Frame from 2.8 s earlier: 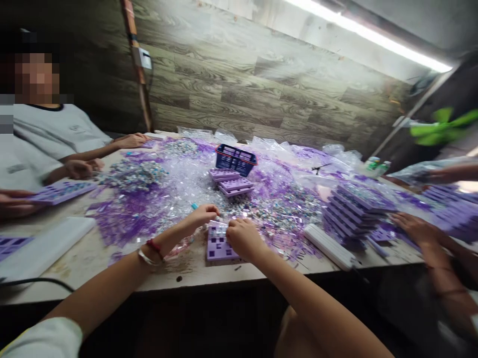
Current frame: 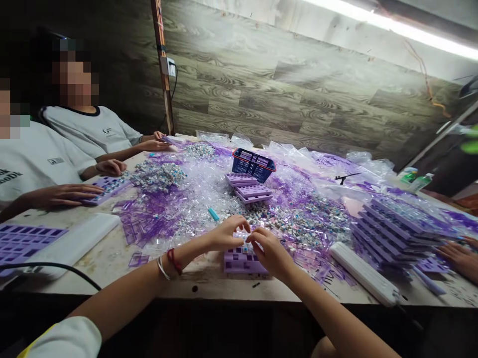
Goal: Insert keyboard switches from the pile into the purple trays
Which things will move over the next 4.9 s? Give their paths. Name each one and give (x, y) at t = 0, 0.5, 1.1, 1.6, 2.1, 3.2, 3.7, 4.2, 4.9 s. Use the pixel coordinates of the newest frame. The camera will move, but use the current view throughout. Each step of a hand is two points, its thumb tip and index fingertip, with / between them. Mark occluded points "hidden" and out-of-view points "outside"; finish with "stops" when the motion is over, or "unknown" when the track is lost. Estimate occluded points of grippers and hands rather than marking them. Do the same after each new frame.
spare purple tray: (243, 180) (243, 180) (243, 180) (243, 180) (252, 176) (240, 171) (243, 178) stops
left hand: (243, 241)/(249, 233) (239, 238)/(245, 236) (244, 239)/(246, 239) (241, 223)/(243, 223) (243, 178)/(241, 177) (228, 170)/(223, 166) (222, 197)/(223, 197) (237, 232)/(241, 232) (236, 238)/(245, 241)
right hand: (253, 242)/(244, 243) (261, 235)/(254, 231) (252, 241)/(247, 238) (263, 239)/(256, 235) (268, 241)/(260, 237) (271, 246)/(264, 242) (268, 248)/(260, 246) (255, 247)/(248, 244) (251, 250)/(247, 249)

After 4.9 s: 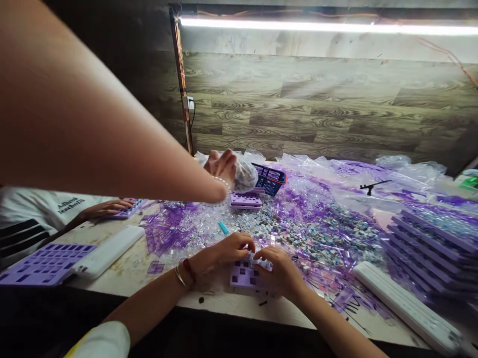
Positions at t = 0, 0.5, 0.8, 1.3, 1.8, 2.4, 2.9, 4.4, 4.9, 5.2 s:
left hand: (244, 251)/(253, 255) (244, 249)/(253, 252) (242, 242)/(250, 246) (238, 236)/(241, 219) (234, 230)/(238, 219) (251, 252)/(258, 254) stops

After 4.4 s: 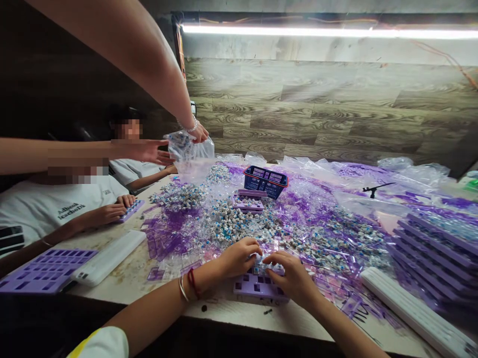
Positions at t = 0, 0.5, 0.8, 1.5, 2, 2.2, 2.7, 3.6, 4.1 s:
left hand: (254, 256)/(263, 259) (254, 257)/(263, 258) (254, 257)/(263, 259) (253, 256)/(261, 258) (257, 269)/(258, 262) (257, 272)/(256, 264) (261, 271)/(256, 265) (261, 270)/(258, 269) (261, 270)/(255, 273)
right hand: (269, 268)/(263, 267) (270, 269)/(264, 267) (270, 270)/(264, 266) (269, 267)/(267, 267) (261, 271)/(258, 270) (259, 270)/(256, 270) (262, 268)/(258, 266) (260, 269)/(256, 272) (261, 269)/(256, 276)

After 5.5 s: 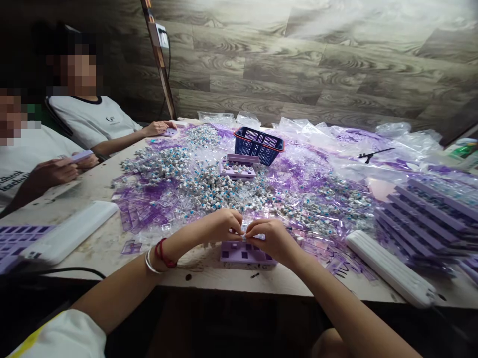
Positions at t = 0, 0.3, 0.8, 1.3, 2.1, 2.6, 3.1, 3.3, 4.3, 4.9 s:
left hand: (246, 238)/(240, 243) (245, 239)/(244, 241) (247, 238)/(236, 244) (246, 239)/(237, 245) (243, 239)/(239, 240) (247, 240)/(238, 243) (234, 204)/(235, 201) (225, 201)/(228, 182) (219, 202)/(225, 200) (214, 194)/(206, 176)
right hand: (247, 239)/(243, 242) (249, 238)/(245, 242) (248, 238)/(244, 243) (247, 238)/(243, 244) (246, 239)/(247, 236) (244, 240)/(245, 237) (258, 217)/(255, 216) (269, 213)/(263, 214) (250, 218)/(241, 216) (252, 218)/(247, 217)

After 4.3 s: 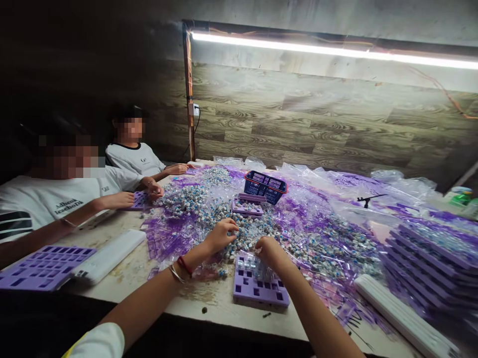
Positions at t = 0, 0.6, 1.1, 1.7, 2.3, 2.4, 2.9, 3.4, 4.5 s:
left hand: (234, 236)/(240, 234) (229, 228)/(222, 211) (236, 231)/(241, 223) (210, 232)/(217, 229) (220, 225)/(217, 227) (221, 225)/(221, 224) (246, 248)/(250, 242) (246, 238)/(249, 233) (251, 244)/(254, 239)
right hand: (261, 254)/(253, 252) (264, 254)/(259, 252) (264, 254)/(259, 253) (272, 256)/(266, 254) (268, 264)/(259, 261) (270, 263)/(260, 260) (256, 250)/(251, 246) (259, 248)/(256, 247) (255, 277)/(245, 277)

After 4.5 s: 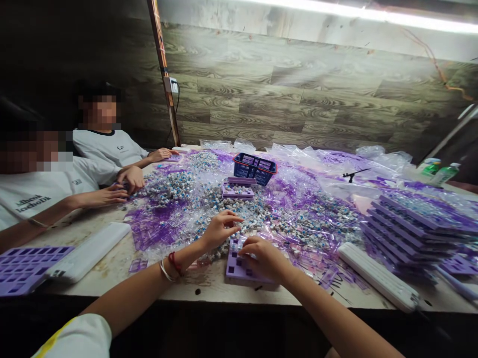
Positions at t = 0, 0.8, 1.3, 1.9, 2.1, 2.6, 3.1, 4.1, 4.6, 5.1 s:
purple tray partly filled with switches: (251, 264) (251, 264) (249, 261) (264, 259) stops
left hand: (241, 227)/(244, 221) (242, 227)/(244, 222) (245, 229)/(246, 222) (253, 252)/(253, 244) (254, 254)/(252, 245) (253, 253)/(254, 251) (253, 253)/(254, 253) (253, 253)/(255, 260) (255, 254)/(252, 257) (255, 252)/(254, 255)
right hand: (246, 256)/(236, 257) (244, 250)/(240, 255) (254, 285)/(244, 242) (260, 255)/(251, 242) (256, 252)/(250, 250) (260, 255)/(254, 249) (258, 255)/(255, 255) (259, 249)/(257, 258) (259, 253)/(253, 258) (258, 252)/(253, 257)

